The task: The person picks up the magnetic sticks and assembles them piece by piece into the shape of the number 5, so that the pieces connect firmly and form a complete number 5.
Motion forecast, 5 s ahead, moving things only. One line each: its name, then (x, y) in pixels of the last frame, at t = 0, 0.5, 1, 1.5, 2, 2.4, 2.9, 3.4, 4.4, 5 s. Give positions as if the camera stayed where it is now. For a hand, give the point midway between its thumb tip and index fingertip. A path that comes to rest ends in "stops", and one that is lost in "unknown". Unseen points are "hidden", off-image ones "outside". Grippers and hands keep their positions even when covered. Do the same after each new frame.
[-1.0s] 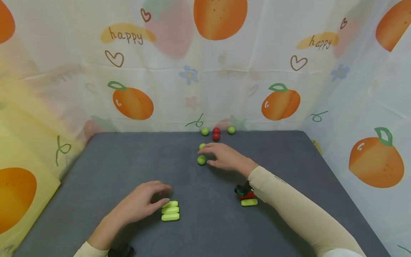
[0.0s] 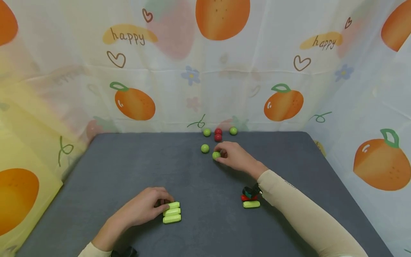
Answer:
lime green magnetic stick: (172, 205) (173, 204) (180, 184) (190, 166) (196, 160) (199, 159) (206, 159) (212, 160) stops
left hand: (170, 205) (171, 202) (177, 184) (187, 165) (192, 160) (195, 158) (202, 158) (208, 159) (205, 153) (204, 144)

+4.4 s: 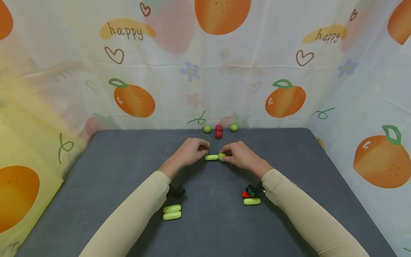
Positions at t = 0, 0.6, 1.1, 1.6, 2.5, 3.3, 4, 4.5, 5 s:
green magnetic ball: (206, 146) (206, 146) (205, 146) (202, 144) (196, 151) (198, 156) stops
left hand: (205, 150) (204, 142) (203, 145) (201, 142) (194, 152) (196, 157) stops
right hand: (216, 157) (216, 157) (216, 157) (216, 158) (216, 157) (216, 157) (216, 156) (217, 155) (232, 157)

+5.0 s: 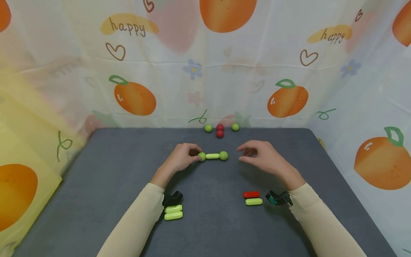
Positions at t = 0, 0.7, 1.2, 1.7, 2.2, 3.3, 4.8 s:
red magnetic stick: (252, 194) (251, 195) (249, 185) (248, 184) (240, 179) (210, 163) (202, 165)
right hand: (234, 157) (246, 191) (240, 183) (244, 185) (234, 179) (206, 163) (197, 167)

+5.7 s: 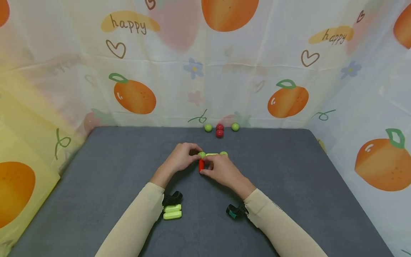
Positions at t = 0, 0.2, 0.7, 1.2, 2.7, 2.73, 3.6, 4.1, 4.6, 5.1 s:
red magnetic ball: (220, 133) (220, 133) (220, 133) (220, 133) (218, 138) (218, 138) (220, 137) (221, 138) (220, 140) (221, 143)
right hand: (197, 167) (197, 167) (208, 151) (214, 133) (214, 137) (214, 137) (217, 136) (217, 136) (217, 138) (217, 141)

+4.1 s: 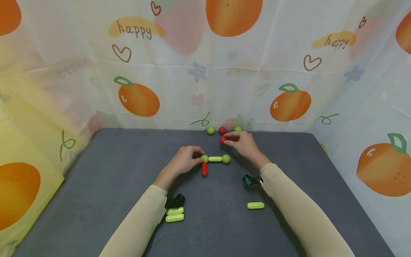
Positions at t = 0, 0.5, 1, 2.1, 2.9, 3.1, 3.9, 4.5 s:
red magnetic ball: (223, 141) (223, 143) (223, 146) (220, 156) (216, 162) (215, 166) (208, 180) (206, 181)
right hand: (220, 139) (220, 141) (220, 144) (217, 155) (212, 161) (210, 165) (203, 178) (202, 179)

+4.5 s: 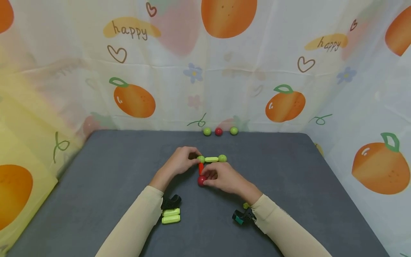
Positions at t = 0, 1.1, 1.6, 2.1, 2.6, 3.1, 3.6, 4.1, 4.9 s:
lime green magnetic stick: (247, 206) (247, 206) (247, 206) (247, 206) (247, 206) (249, 202) (241, 186) (228, 174) (223, 172)
left hand: (199, 159) (199, 158) (196, 154) (195, 171) (199, 180) stops
right hand: (199, 180) (198, 180) (209, 167) (234, 172) (249, 201) (244, 205) (236, 188) (223, 175) (217, 173)

